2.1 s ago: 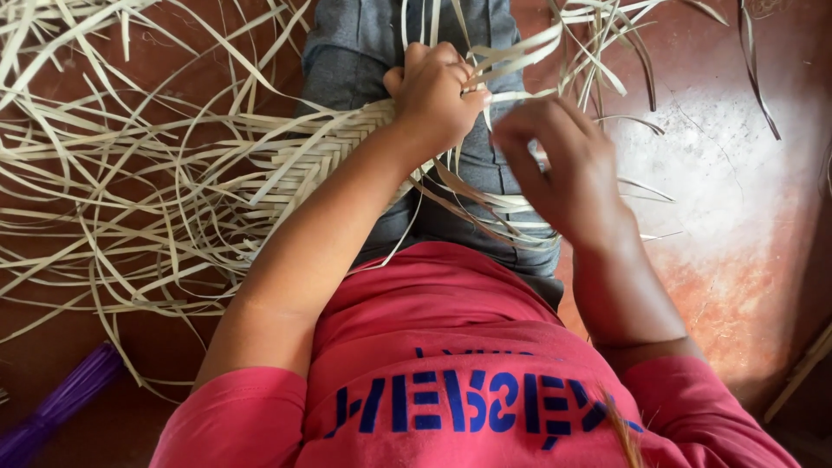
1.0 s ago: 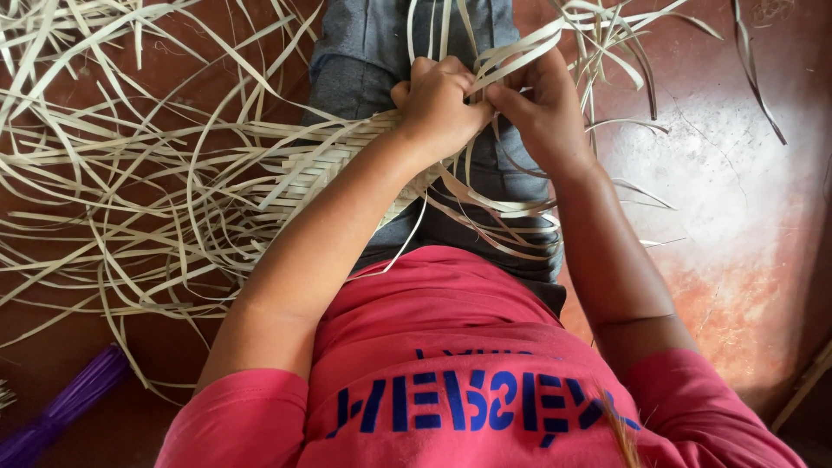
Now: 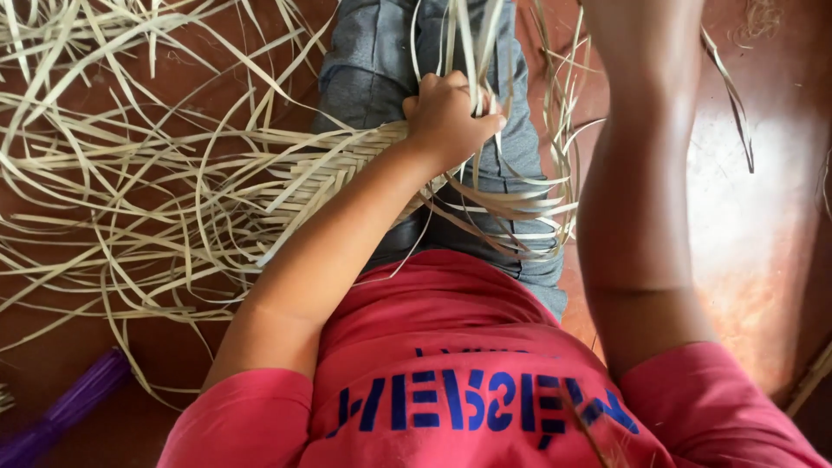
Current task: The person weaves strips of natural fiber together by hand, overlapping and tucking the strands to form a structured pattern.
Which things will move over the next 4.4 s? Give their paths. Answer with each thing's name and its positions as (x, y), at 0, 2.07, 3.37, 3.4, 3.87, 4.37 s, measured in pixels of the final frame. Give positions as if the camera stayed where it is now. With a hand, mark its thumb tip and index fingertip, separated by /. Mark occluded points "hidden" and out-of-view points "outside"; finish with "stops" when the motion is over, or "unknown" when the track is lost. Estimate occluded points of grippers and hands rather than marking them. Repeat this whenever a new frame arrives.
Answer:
partly woven palm fiber mat: (370, 169) (380, 200) stops
left hand: (504, 117)/(481, 126) (456, 169)/(463, 153) outside/(309, 1) outside outside (333, 19)/(341, 30)
right hand: (549, 25)/(559, 37) outside outside outside outside outside

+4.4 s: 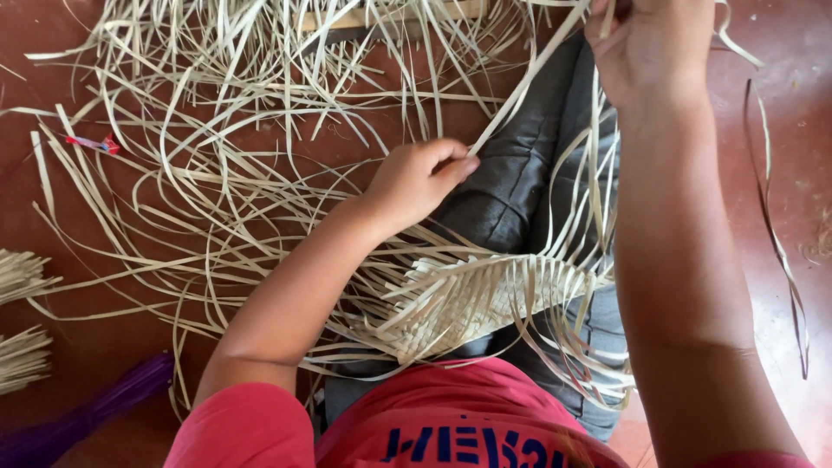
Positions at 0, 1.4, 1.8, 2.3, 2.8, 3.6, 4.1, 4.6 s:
long pale palm strip: (523, 85) (542, 244) (508, 233) (526, 160) (558, 173) (494, 128) (565, 150) (526, 137)
long pale palm strip: (533, 72) (563, 257) (591, 211) (602, 195) (585, 153) (702, 193) (663, 256) (605, 215)
left hand: (471, 165)/(471, 169) (510, 258)/(507, 249) (451, 246)/(454, 241) (494, 206)/(498, 203) (557, 215)/(548, 201) (516, 168)/(521, 164) (574, 192)/(581, 179) (534, 170)/(540, 159)
right hand: outside (554, 253)/(556, 246) (598, 225)/(605, 224) (594, 214)/(590, 209) (574, 179)/(572, 160) (693, 196)/(689, 173) (599, 209)/(612, 213) (567, 257)/(560, 265)

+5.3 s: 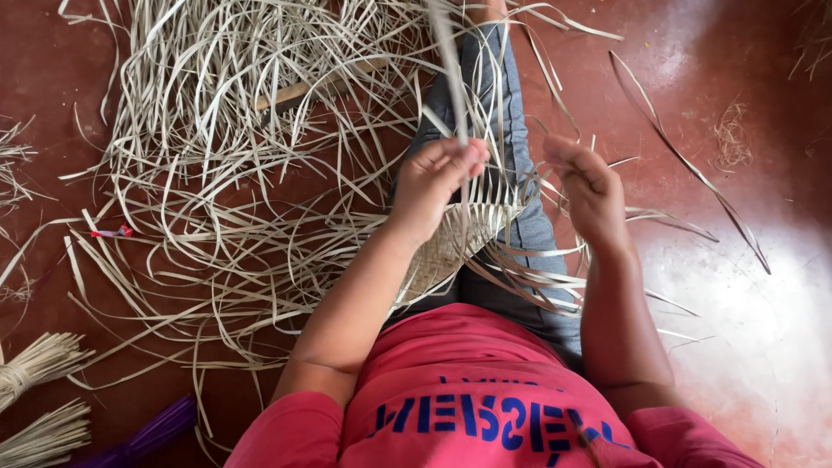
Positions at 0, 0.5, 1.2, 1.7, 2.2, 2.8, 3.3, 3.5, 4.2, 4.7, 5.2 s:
partly woven palm fiber mat: (445, 243) (445, 243) (445, 243) (437, 239) (439, 224) (451, 200) (436, 220) (437, 219) (437, 218) (432, 212) (428, 214)
long pale palm strip: (462, 124) (490, 136) (489, 194) (483, 202) (478, 199) (489, 173) (480, 177) (481, 176) (485, 169) (476, 168) (472, 176)
long pale palm strip: (546, 175) (559, 124) (520, 167) (534, 182) (538, 180) (549, 169) (533, 191) (533, 191) (536, 183) (520, 179) (512, 179)
left hand: (469, 149)/(474, 141) (491, 168)/(487, 167) (461, 214)/(466, 225) (446, 201)/(448, 209) (441, 199)/(442, 201) (463, 180)/(470, 163) (504, 213)/(505, 208) (504, 208)/(510, 196) (502, 205)/(508, 181) (507, 205)/(500, 187) (504, 211)/(502, 198)
right hand: (561, 171)/(540, 145) (545, 152)/(529, 160) (514, 192)/(518, 178) (526, 204)/(536, 204) (522, 208)/(526, 203) (535, 191)/(537, 196) (519, 207)/(524, 206) (513, 208)/(517, 207) (515, 207)/(524, 199) (520, 204)/(526, 194) (510, 201)/(525, 204)

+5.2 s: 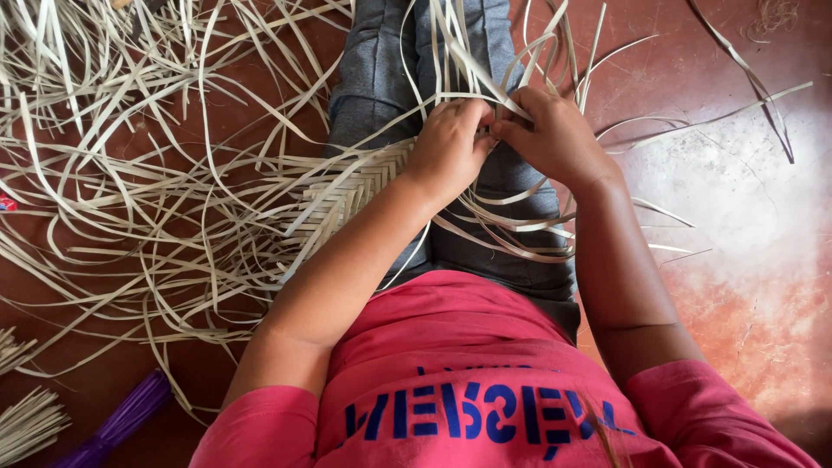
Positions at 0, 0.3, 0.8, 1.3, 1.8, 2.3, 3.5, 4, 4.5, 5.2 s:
partly woven palm fiber mat: (390, 189) (389, 189) (388, 192) (394, 189) (399, 186) (393, 200) stops
long pale palm strip: (449, 95) (447, 97) (452, 121) (460, 137) hidden hidden hidden hidden hidden hidden
long pale palm strip: (501, 96) (512, 98) (523, 129) (529, 173) (618, 43) (504, 111) (472, 130) (477, 131) (482, 130) (494, 140)
left hand: (492, 138)/(489, 122) (494, 140)/(492, 119) (488, 147)/(493, 147) (493, 152)/(488, 143) (515, 194)/(501, 190) (477, 120)/(480, 84) (427, 137)/(421, 142) (451, 134)/(454, 144) (453, 134)/(468, 135) (466, 144)/(469, 143)
right hand: (499, 126)/(518, 129) (503, 128)/(513, 122) (513, 151)/(529, 160) (543, 198)/(540, 206) (618, 70)/(593, 95) (517, 131)/(514, 164) (536, 120)/(533, 117) (508, 133)/(500, 108) (514, 126)/(511, 112) (524, 145)/(532, 145)

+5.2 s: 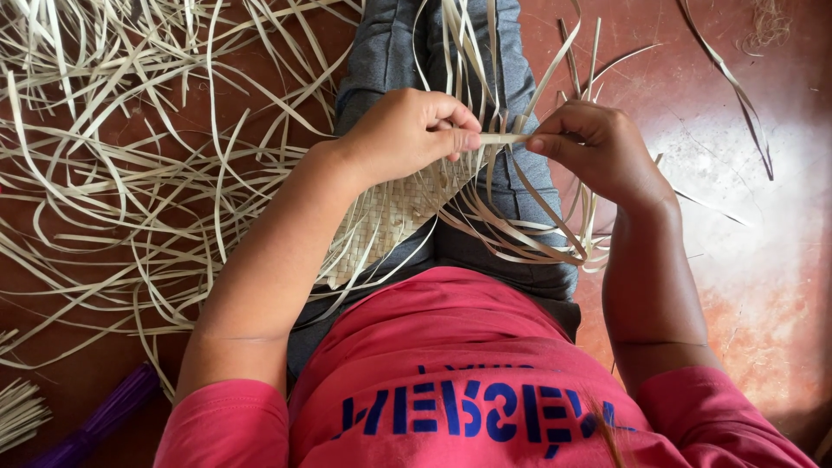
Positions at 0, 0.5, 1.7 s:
long pale palm strip: (501, 138) (483, 128) (481, 127)
left hand: (475, 141)/(477, 140) (444, 127)/(438, 137) (438, 134)/(440, 141)
right hand: (529, 144)/(537, 144) (530, 133)/(539, 134) (525, 124)/(528, 124)

